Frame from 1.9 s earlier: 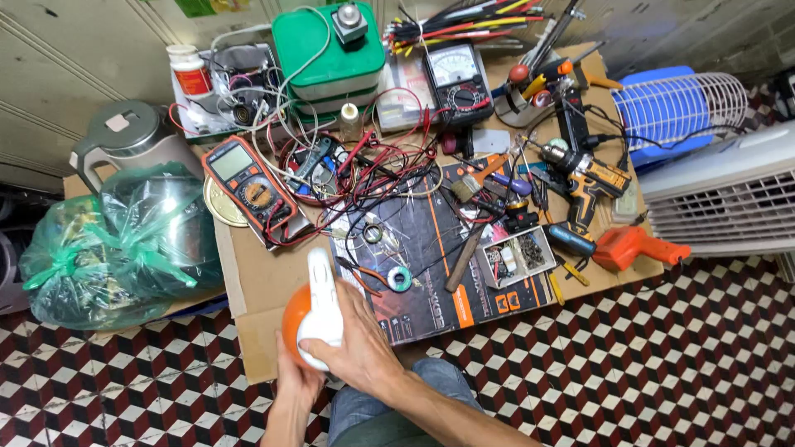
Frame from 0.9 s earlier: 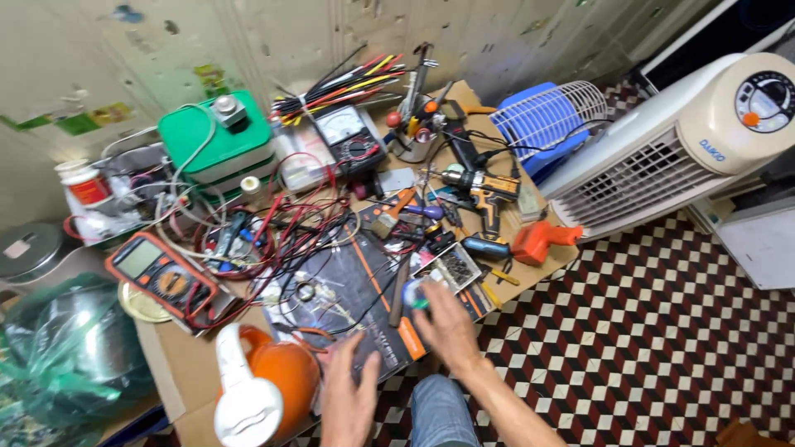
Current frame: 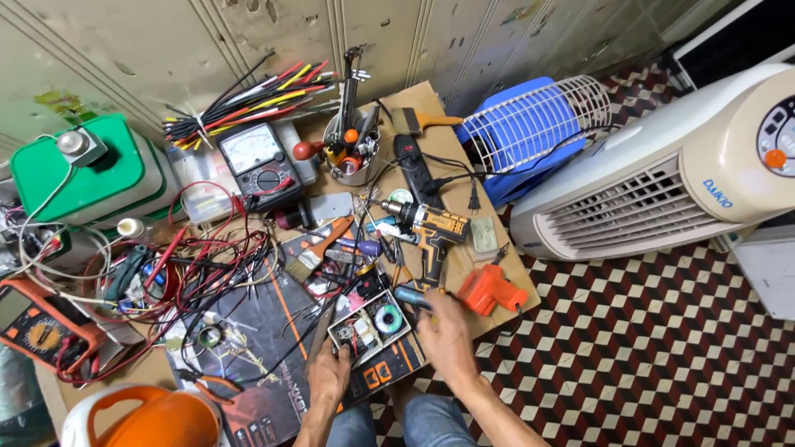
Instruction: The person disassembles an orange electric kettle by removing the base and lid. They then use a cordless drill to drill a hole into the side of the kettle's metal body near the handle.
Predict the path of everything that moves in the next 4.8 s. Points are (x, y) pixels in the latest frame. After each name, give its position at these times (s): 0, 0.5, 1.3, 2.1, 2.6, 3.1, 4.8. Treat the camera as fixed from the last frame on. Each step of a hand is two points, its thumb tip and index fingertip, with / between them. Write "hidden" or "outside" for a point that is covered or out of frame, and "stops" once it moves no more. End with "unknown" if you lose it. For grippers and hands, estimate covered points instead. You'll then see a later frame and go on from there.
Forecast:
green and blue solder spool: (389, 319) (389, 319) (483, 243) stops
small white box of parts: (369, 329) (366, 345) (462, 251) stops
yellow and black cordless drill: (436, 236) (437, 234) (569, 397) (469, 373) (436, 331) (423, 320) (416, 312)
hammer with wooden handle: (324, 323) (324, 323) (324, 323) (324, 323) (324, 323) (317, 291) (454, 164)
paintbrush with orange-brown handle: (318, 251) (318, 251) (318, 251) (299, 229) (306, 227) (293, 233) (293, 233)
purple-handled tool: (360, 246) (360, 246) (360, 246) (366, 224) (356, 224) stops
left hand: (344, 346)/(335, 332) (342, 369)/(335, 354) (441, 266)/(429, 270) (348, 262)/(363, 243) (321, 265)/(324, 243) (334, 306)/(319, 310) (364, 320)/(343, 314)
right hand: (421, 315)/(423, 291) (424, 270)/(444, 268) (528, 423)/(550, 420) (451, 419)/(458, 411) (417, 366)/(427, 365) (389, 348)/(400, 351) (459, 196)/(461, 181)

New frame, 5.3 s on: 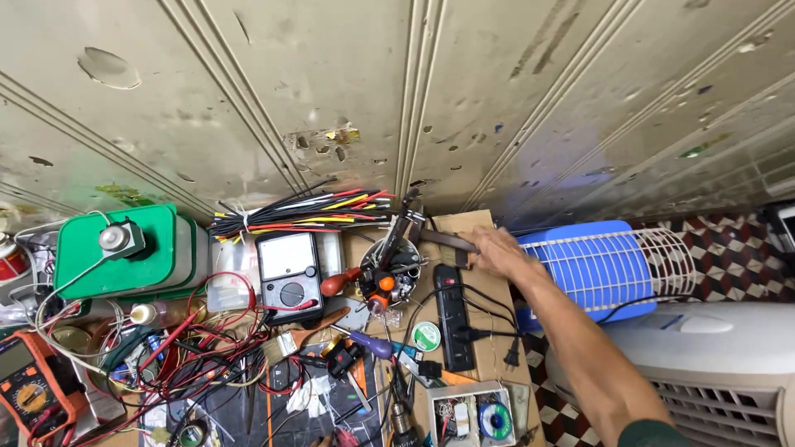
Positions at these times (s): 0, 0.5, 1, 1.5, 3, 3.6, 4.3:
hammer with wooden handle: (457, 242) (466, 235) (469, 253) stops
white wiping tissue: (309, 396) (309, 396) (309, 396) (309, 396) (309, 396) (309, 396) (326, 398)
right hand: (477, 258)/(462, 234) (473, 242)/(452, 227) (386, 362)/(393, 329) (391, 314)/(422, 288) outside (324, 418)/(326, 394) (331, 421)/(339, 420)

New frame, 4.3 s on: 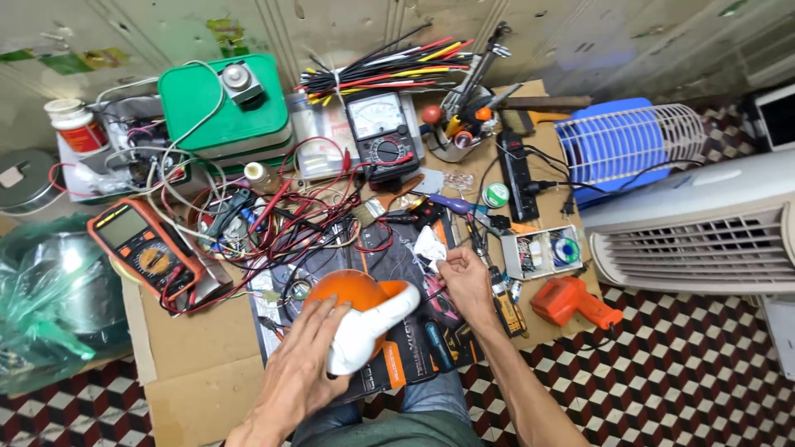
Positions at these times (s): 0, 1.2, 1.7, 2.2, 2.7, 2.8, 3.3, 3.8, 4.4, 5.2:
white wiping tissue: (430, 247) (406, 301) (365, 319) hidden hidden hidden (372, 319) hidden hidden (420, 294)
left hand: (344, 378)/(347, 304) (367, 378)/(329, 322) (367, 366)/(329, 309) (369, 364)/(323, 309) (364, 359)/(324, 308) (364, 356)/(324, 308) (374, 370)/(328, 306) (372, 368)/(326, 306) (380, 375)/(335, 306) (376, 374)/(328, 306)
right hand: (440, 262)/(444, 263) (402, 309)/(408, 289) (367, 337)/(364, 323) (363, 361)/(361, 346) (345, 345)/(349, 334) (349, 358)/(353, 346) (355, 322)/(359, 314) (361, 381)/(361, 371) (385, 317)/(388, 307) (410, 289)/(415, 288)

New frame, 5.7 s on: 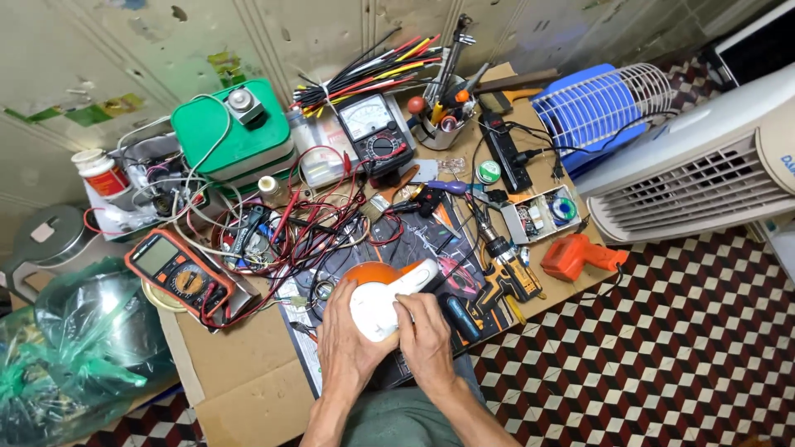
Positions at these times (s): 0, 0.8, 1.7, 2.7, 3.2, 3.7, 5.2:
orange electric kettle with white lid: (375, 300) (378, 300) (315, 339) (310, 352) (318, 369) (317, 372) (333, 358)
white wiping tissue: (430, 264) (431, 259) hidden (361, 333) (365, 321) (347, 291) hidden
left hand: (400, 329)/(349, 282) (401, 338)/(349, 280) (307, 382)/(297, 365) (326, 363)/(305, 341) (364, 409)/(352, 368) (359, 426)/(358, 379) (245, 369)/(271, 378)
right hand: (399, 309)/(401, 299) (435, 259)/(428, 258) (331, 341)/(327, 327) (363, 325)/(359, 319) (354, 320)/(353, 313) (337, 297)/(340, 295) (371, 308)/(366, 309)

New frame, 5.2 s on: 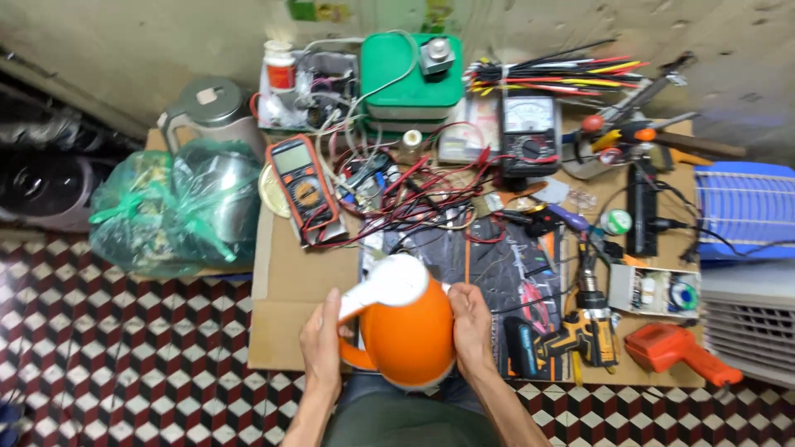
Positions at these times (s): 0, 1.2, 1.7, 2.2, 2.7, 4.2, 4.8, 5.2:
orange electric kettle with white lid: (404, 323) (467, 287) (460, 284) (477, 297) (486, 264) (491, 261) (498, 262) (557, 295)
white wiping tissue: hidden (504, 314) (515, 302) (525, 292) (524, 309) hidden hidden hidden
left hand: (331, 296)/(346, 314) (480, 328)/(435, 272) (476, 329)/(433, 275) (433, 310)/(437, 313) (435, 321)/(427, 290) (448, 325)/(445, 279) (463, 295)/(462, 284) (454, 308)/(447, 303)
right hand: (453, 293)/(446, 292) (496, 328)/(497, 314) (494, 277)/(493, 266) (535, 298)/(530, 290) (528, 291)/(524, 276) (523, 286)/(516, 276) (568, 324)/(536, 327) (560, 335)/(558, 327)

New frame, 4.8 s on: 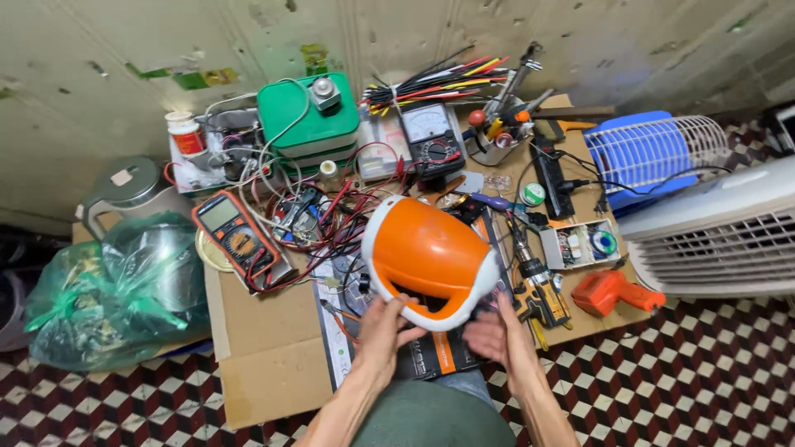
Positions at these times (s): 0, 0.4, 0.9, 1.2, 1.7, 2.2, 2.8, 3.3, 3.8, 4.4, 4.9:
orange electric kettle with white lid: (429, 261) (485, 274) (406, 268) (409, 270) (392, 266) (403, 276) (411, 278) (408, 276) (404, 274) (408, 268) (422, 267)
small round black and metal ring part: hidden hidden (328, 272) (225, 165) hidden hidden hidden hidden hidden hidden hidden
left hand: (404, 300)/(403, 290) (405, 315)/(398, 313) (320, 270)/(315, 255) (214, 168)/(211, 160) (290, 213)/(284, 196) (426, 306)/(395, 261) (451, 340)/(429, 324) (459, 363)/(434, 354) (456, 362)/(434, 336) (395, 271)/(378, 253) (442, 256)/(407, 226)
right hand: (501, 296)/(481, 309) (496, 308)/(495, 302) (423, 314)/(424, 298) (419, 305)/(415, 289) (409, 314)/(417, 298) (421, 339)/(422, 309) (428, 332)/(420, 313) (435, 352)/(426, 324) (441, 353)/(428, 330) (427, 340)/(427, 318) (426, 339)/(422, 307)

